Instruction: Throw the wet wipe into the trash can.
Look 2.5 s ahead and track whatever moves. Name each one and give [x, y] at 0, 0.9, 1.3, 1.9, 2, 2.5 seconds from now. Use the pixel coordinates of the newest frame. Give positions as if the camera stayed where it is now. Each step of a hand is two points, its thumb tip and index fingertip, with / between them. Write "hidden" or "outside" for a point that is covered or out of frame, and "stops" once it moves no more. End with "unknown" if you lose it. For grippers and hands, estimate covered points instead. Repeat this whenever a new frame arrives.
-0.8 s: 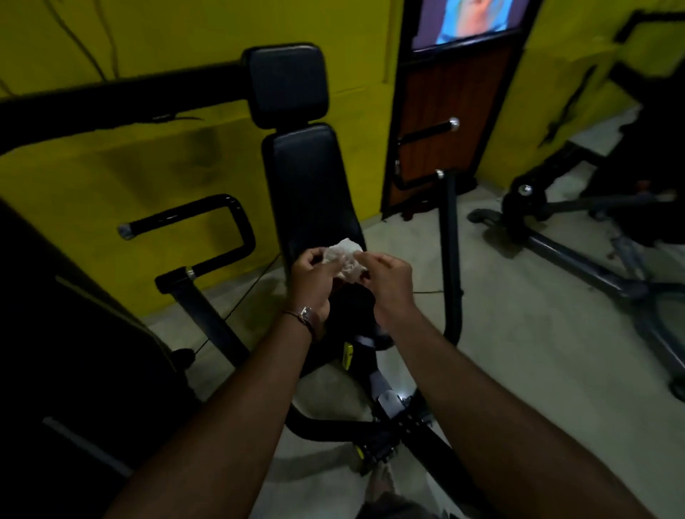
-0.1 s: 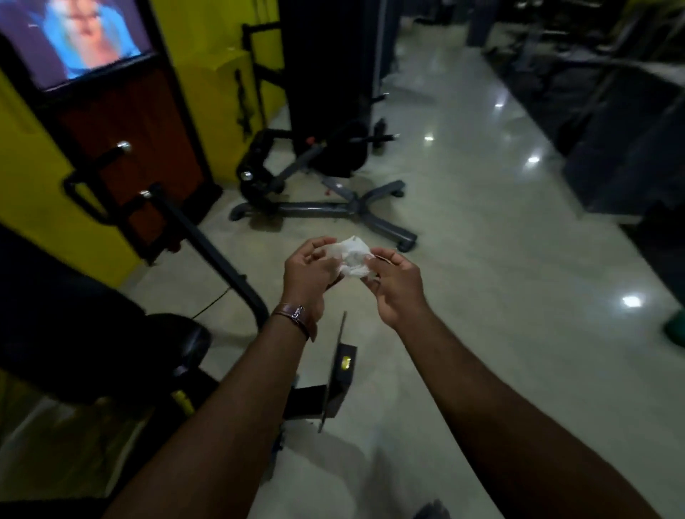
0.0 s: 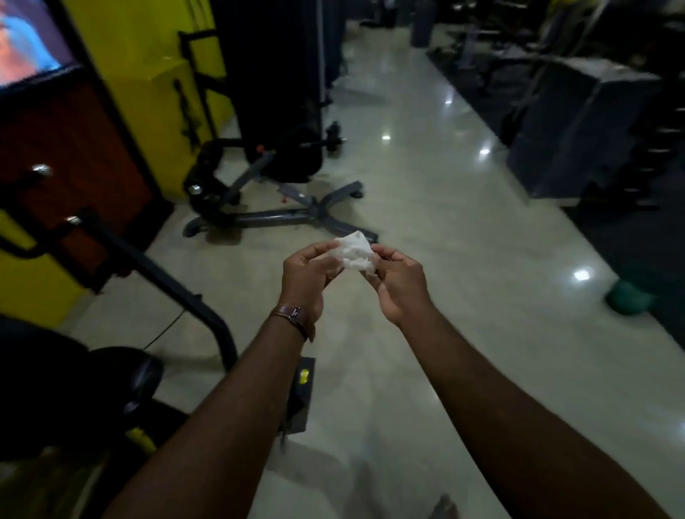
crumpled white wet wipe: [354, 251] [634, 179] [676, 161] outside outside outside
left hand: [340, 265]/[340, 250] [632, 181]/[634, 172] [675, 158]/[675, 156] outside outside outside
right hand: [370, 261]/[370, 250] [638, 179]/[637, 177] [679, 158]/outside outside outside outside

